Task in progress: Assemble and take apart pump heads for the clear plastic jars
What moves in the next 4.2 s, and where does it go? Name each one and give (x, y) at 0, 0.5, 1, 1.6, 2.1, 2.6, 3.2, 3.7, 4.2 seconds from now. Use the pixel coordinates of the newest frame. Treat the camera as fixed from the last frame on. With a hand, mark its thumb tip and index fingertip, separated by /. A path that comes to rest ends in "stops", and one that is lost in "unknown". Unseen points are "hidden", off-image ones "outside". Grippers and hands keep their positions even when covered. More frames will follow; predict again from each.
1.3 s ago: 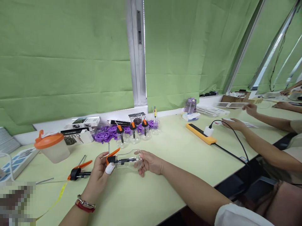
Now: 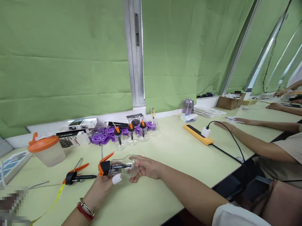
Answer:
black and orange pump head: (106, 167) (105, 167) (98, 158) (102, 136) stops
clear plastic jar: (126, 166) (124, 169) (113, 163) (106, 145) (106, 146) stops
left hand: (122, 174)/(120, 161) (128, 176)/(131, 174) (117, 165)/(115, 161) (108, 147)/(106, 144) unknown
right hand: (137, 161)/(130, 161) (134, 167)/(124, 170) (133, 166)/(127, 162) (133, 173)/(127, 167) (133, 173)/(126, 172) (132, 174)/(126, 173) (133, 169)/(129, 165) (154, 138)/(162, 132) (152, 134)/(159, 129)

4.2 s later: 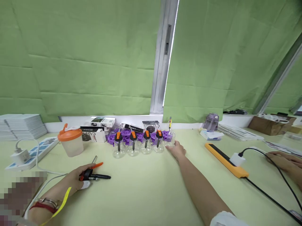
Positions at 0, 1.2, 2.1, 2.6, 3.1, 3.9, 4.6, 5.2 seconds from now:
black and orange pump head: (87, 174) (110, 177) (124, 182) (125, 183) (126, 182) (124, 181) stops
clear plastic jar: (170, 139) (153, 180) (149, 190) (150, 191) (151, 188) (150, 188) stops
left hand: (95, 181)/(96, 166) (119, 182)/(118, 166) (131, 190)/(130, 170) (131, 190)/(132, 174) (131, 188)/(131, 173) (129, 187)/(129, 172) (128, 186)/(128, 170) (127, 186)/(127, 169)
right hand: (167, 146)/(175, 142) (158, 181)/(155, 158) (150, 194)/(147, 166) (149, 194)/(148, 163) (151, 176)/(147, 163) (153, 182)/(149, 160) (152, 180)/(149, 163) (151, 179)/(148, 163)

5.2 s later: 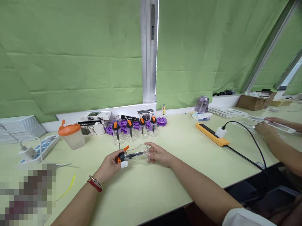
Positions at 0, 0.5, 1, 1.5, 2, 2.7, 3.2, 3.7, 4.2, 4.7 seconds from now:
right hand: (147, 154)/(145, 144) (148, 151)/(145, 143) (149, 148)/(144, 146) (148, 148)/(143, 151) (148, 150)/(144, 144) (148, 147)/(143, 149) (147, 150)/(143, 147) (148, 156)/(144, 142) (148, 157)/(145, 141) (148, 149)/(143, 149)

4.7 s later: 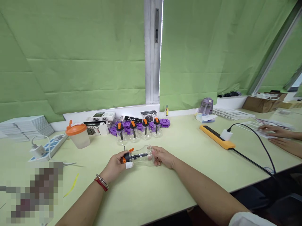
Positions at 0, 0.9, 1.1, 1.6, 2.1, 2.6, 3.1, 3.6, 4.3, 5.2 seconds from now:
right hand: (151, 150)/(147, 149) (152, 155)/(149, 141) (152, 154)/(149, 141) (151, 150)/(148, 145) (152, 159)/(149, 140) (152, 148)/(146, 146) (151, 148)/(146, 151) (150, 157)/(148, 142) (150, 155)/(148, 141) (150, 154)/(147, 143)

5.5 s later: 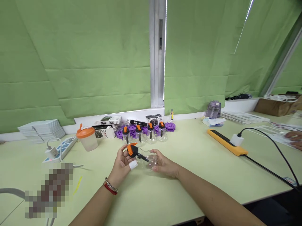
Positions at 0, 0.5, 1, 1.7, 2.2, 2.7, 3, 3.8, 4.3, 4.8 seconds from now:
black and orange pump head: (133, 151) (140, 155) (105, 140) (111, 134) stops
clear plastic jar: (148, 160) (145, 169) (115, 148) (115, 143) stops
left hand: (138, 161)/(131, 146) (148, 171)/(146, 155) (116, 146)/(112, 139) (115, 142)/(114, 139) (116, 144)/(113, 137) unknown

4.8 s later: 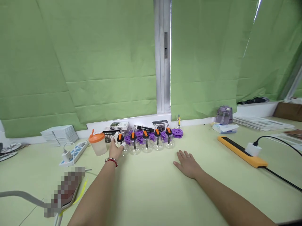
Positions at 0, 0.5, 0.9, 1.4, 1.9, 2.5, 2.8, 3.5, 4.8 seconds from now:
black and orange pump head: (120, 138) (109, 141) (128, 156) (136, 163) (136, 163) (137, 164) (136, 163) (136, 163) (127, 159)
clear plastic jar: (123, 148) (119, 150) (134, 176) (135, 187) (136, 186) (136, 187) (136, 186) (136, 185) (134, 176)
left hand: (123, 144)/(115, 139) (117, 142)/(115, 139) (133, 161)/(133, 158) (141, 168)/(140, 163) (140, 166)/(139, 165) (141, 167)/(140, 165) (141, 167)/(140, 164) (141, 166)/(140, 165) (127, 156)/(130, 159)
right hand: (174, 162)/(177, 153) (174, 161)/(177, 153) (168, 158)/(172, 160) (154, 152)/(155, 159) (154, 156)/(156, 161) (154, 155)/(156, 159) (155, 155)/(156, 160) (156, 158)/(158, 158) (153, 158)/(154, 161)

